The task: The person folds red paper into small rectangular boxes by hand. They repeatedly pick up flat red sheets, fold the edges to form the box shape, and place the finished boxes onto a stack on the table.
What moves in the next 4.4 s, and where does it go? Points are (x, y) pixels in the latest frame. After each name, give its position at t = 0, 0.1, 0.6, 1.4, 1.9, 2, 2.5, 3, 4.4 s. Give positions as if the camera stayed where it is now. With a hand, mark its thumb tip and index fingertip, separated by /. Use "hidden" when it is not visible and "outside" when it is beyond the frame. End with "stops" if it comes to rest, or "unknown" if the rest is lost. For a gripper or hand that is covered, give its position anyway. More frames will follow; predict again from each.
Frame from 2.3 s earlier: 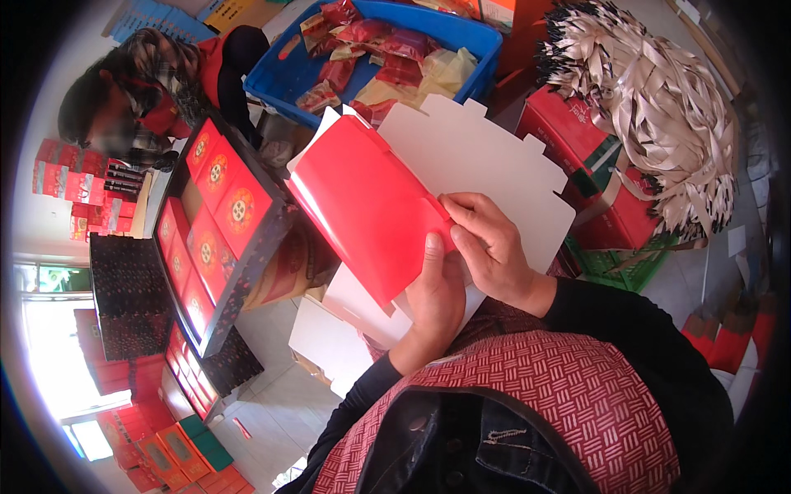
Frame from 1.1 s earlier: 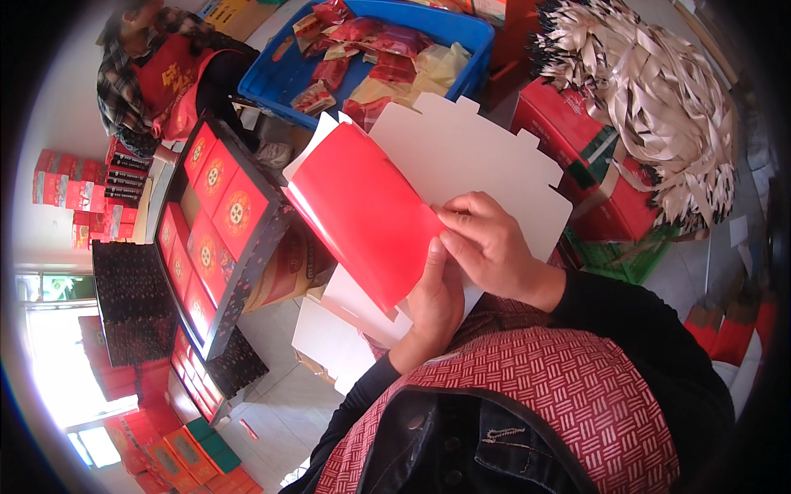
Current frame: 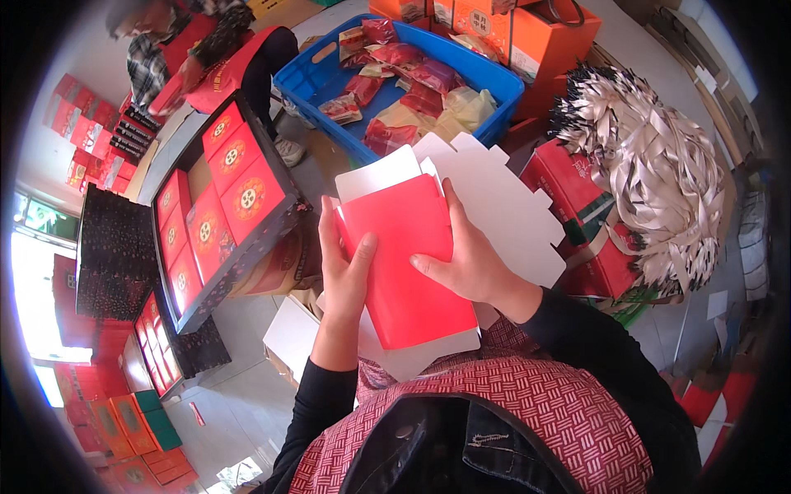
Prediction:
red folding paper box: (405, 259) (408, 265) (411, 272) (409, 276) (411, 263) (412, 263) (405, 267) (398, 276) (390, 271)
left hand: (364, 235)/(327, 201) (376, 238)/(339, 202) (371, 240)/(354, 215) (359, 231)/(361, 222) (358, 215)/(314, 181) (353, 210)/(304, 183) (361, 220)/(360, 207) (361, 232)/(359, 215) (363, 231)/(355, 212)
right hand: (417, 255)/(439, 189) (419, 257)/(453, 184) (437, 202)/(437, 172) (437, 182)/(422, 195) (437, 177)/(429, 166) (435, 175)/(430, 147) (430, 181)/(422, 181) (391, 221)/(373, 206) (388, 199)/(366, 200)

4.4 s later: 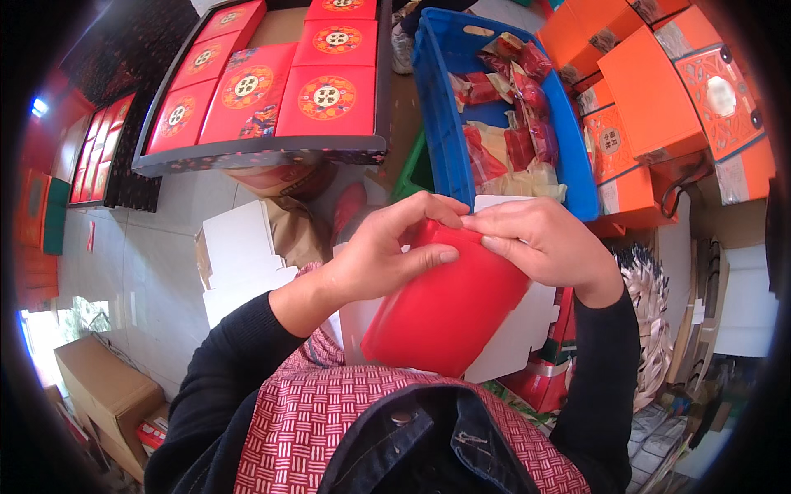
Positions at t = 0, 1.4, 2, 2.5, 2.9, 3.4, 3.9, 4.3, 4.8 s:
red folding paper box: (445, 303) (436, 293) (432, 299) (392, 297) (387, 218) (378, 218) (365, 204) (406, 223) (464, 310)
red snack packet: (484, 153) (484, 153) (484, 153) (484, 153) (484, 153) (468, 139) (592, 107) (593, 323) hidden
left hand: (448, 250)/(453, 225) (405, 215)/(402, 216) (414, 225)/(392, 216) (422, 254)/(469, 211) (323, 149)/(324, 116) (313, 185)/(305, 161) (283, 189)/(287, 172) (311, 202)/(317, 180) (383, 330)/(371, 311)
right hand: (491, 242)/(467, 221) (511, 280)/(514, 229) (484, 279)/(505, 226) (414, 326)/(442, 250) (528, 176)/(536, 159) (456, 155)/(474, 146) (593, 114)/(581, 79) (566, 158)/(550, 142) (531, 314)/(574, 277)

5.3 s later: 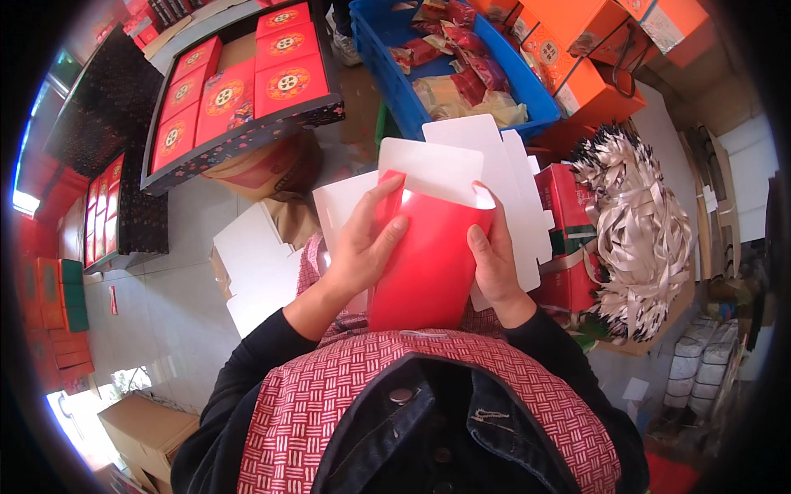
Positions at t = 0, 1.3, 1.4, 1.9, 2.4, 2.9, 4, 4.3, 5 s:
red folding paper box: (429, 259) (413, 240) (410, 236) (409, 226) (410, 230) (409, 227) (408, 230) (407, 234) (402, 244)
left hand: (403, 222)/(393, 181) (379, 210)/(375, 194) (378, 208)/(375, 194) (382, 211)/(375, 190) (397, 220)/(381, 194) (395, 221)/(379, 197) (380, 212)/(378, 192) (377, 212)/(376, 194) (379, 193)/(369, 180)
right hand: (474, 224)/(474, 184) (460, 202)/(454, 181) (459, 184)/(454, 161) (443, 160)/(425, 172) (429, 194)/(405, 178) (417, 189)/(395, 173) (462, 175)/(452, 165) (457, 190)/(456, 187) (462, 194)/(444, 153)

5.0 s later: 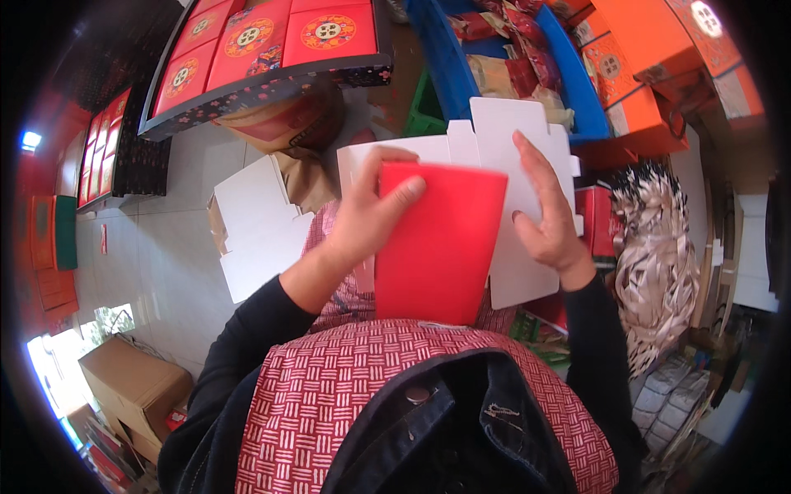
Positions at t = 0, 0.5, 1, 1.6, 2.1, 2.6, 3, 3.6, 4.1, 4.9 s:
red folding paper box: (436, 243) (471, 95) (434, 73) outside outside outside outside hidden hidden outside
red folding paper box: (501, 210) (501, 210) (501, 210) (501, 210) (501, 210) (501, 210) (501, 210) (501, 210) (468, 212) (511, 255)
left hand: (422, 181)/(411, 161) (360, 93)/(405, 87) (388, 105)/(360, 68) outside/(195, 3) outside outside outside (279, 88)/(292, 74) (342, 206)/(359, 201) (351, 243)/(345, 207)
right hand: (512, 204)/(507, 155) (475, 168)/(472, 124) (456, 120)/(449, 93) (420, 92)/(426, 79) (425, 109)/(423, 96) (420, 116)/(415, 105) (427, 119)/(417, 110) (549, 266)/(522, 265) (357, 260)/(382, 247) (478, 396)/(452, 382)

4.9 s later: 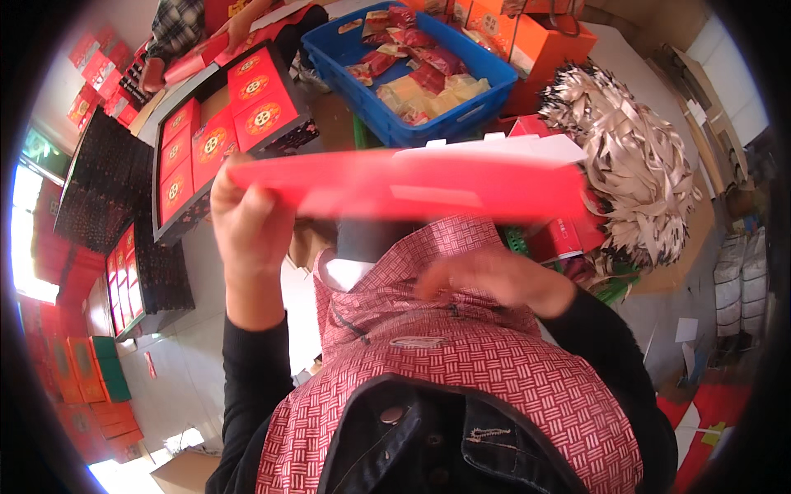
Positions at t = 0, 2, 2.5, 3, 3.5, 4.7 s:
red folding paper box: (414, 183) (446, 247) (439, 246) (436, 247) (414, 190) (361, 178)
left hand: (265, 193)/(263, 182) (369, 230)/(373, 223) (356, 212)/(364, 211) (351, 213)/(356, 213) (337, 121)/(336, 126) (407, 197)/(400, 179)
right hand: (461, 317)/(439, 321) (376, 203)/(363, 194) (393, 198)/(361, 192) (384, 198)/(356, 200) (476, 191)/(436, 143) (434, 169)/(423, 158)

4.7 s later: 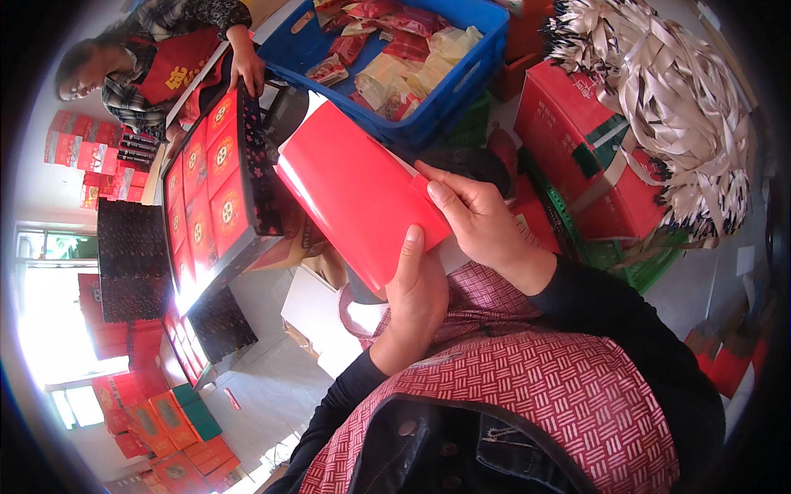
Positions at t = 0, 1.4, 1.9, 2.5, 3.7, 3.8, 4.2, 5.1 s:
red folding paper box: (361, 198) (357, 194) (357, 195) (394, 190) (412, 209) (412, 207) (404, 202) (394, 190)
left hand: (409, 229)/(399, 198) (412, 232)/(403, 204) (407, 229)/(406, 205) (441, 252)/(428, 209) (363, 181)/(345, 151) (352, 173)/(350, 151) (337, 163)/(346, 151) (341, 160)/(323, 141)
right hand: (431, 184)/(418, 167) (437, 214)/(421, 194) (445, 214)/(431, 191) (401, 190)/(389, 158) (431, 144)/(418, 113) (431, 124)/(419, 116) (415, 111)/(410, 104) (364, 130)/(356, 130)

